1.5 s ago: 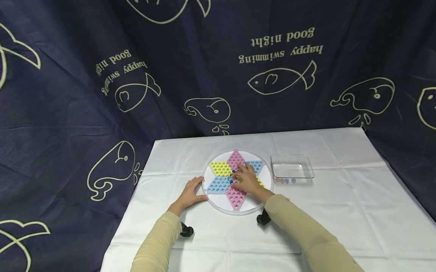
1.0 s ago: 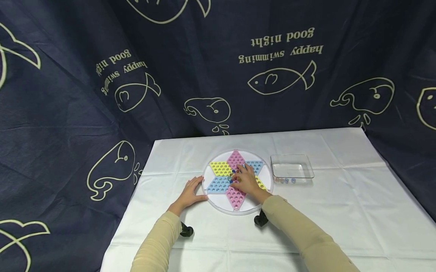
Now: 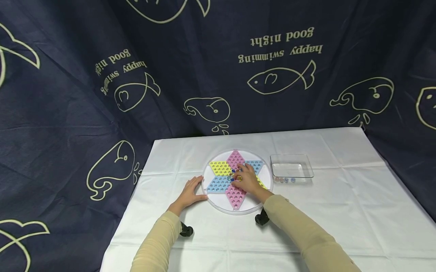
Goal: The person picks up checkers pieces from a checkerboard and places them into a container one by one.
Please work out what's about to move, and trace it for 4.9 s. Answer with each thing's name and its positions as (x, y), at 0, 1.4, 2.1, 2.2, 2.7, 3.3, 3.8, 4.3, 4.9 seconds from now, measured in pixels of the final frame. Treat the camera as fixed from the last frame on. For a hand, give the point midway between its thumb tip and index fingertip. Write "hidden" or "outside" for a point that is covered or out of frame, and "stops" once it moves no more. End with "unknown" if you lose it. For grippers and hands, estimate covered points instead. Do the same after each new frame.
blue glass marble: (232, 180) (259, 163) (282, 159) (284, 159) (290, 161) (278, 172) stops
right hand: (237, 183) (263, 165) (286, 160) (288, 161) (295, 163) (297, 164) (295, 162) (278, 160) (260, 162)

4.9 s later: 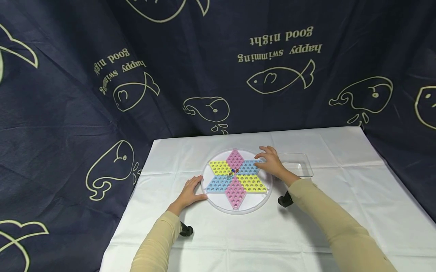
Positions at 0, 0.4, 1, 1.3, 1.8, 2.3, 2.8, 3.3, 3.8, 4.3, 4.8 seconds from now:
red glass marble: (237, 172) (237, 172) (237, 172) (237, 172) (236, 171) (237, 171) (238, 170) (243, 169) (247, 166) (259, 159) (271, 157)
right hand: (260, 162) (252, 166) (244, 171) (242, 171) (241, 173) (241, 173) (243, 173) (249, 172) (253, 168) (263, 162) (277, 159)

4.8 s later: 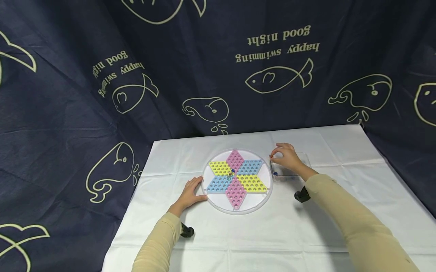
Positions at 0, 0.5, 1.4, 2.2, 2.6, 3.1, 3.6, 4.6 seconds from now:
red glass marble: (270, 156) (284, 158) (284, 173) stops
right hand: (276, 159) (289, 161) (294, 162) (276, 159) (263, 161) (247, 166) (240, 171) (238, 175)

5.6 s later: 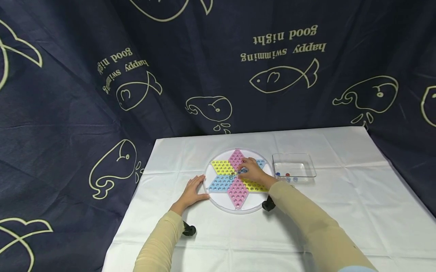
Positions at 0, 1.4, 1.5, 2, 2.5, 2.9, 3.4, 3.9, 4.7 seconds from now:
blue glass marble: (238, 171) (272, 157) (276, 157) (287, 160) (293, 162) (294, 174) stops
right hand: (242, 175) (277, 159) (280, 160) (291, 162) (298, 164) (298, 163) (290, 160) (271, 158) (249, 169)

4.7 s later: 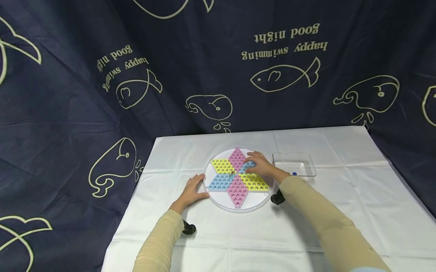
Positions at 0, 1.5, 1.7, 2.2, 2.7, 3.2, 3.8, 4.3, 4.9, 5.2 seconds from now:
amber glass marble: (234, 173) (234, 173) (235, 173) (238, 173) (247, 167) (260, 162) (279, 160) (289, 161) (290, 171) (290, 171)
right hand: (249, 168) (238, 178) (239, 179) (243, 177) (252, 170) (265, 164) (284, 163) (294, 164) stops

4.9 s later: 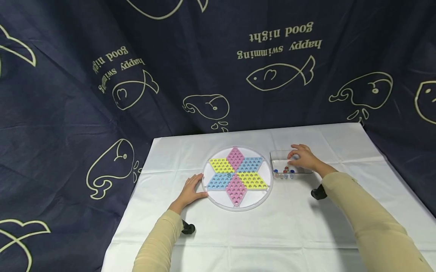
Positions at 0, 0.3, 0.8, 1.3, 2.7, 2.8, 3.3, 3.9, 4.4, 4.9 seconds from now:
pale blue translucent marble: (229, 175) (229, 175) (229, 175) (229, 175) (229, 175) (229, 175) (229, 175) (230, 174) (234, 171) (241, 167)
right hand: (293, 162) (293, 162) (282, 160) (266, 161) (234, 177) (233, 177) (232, 178) (234, 176) (237, 173) (246, 168)

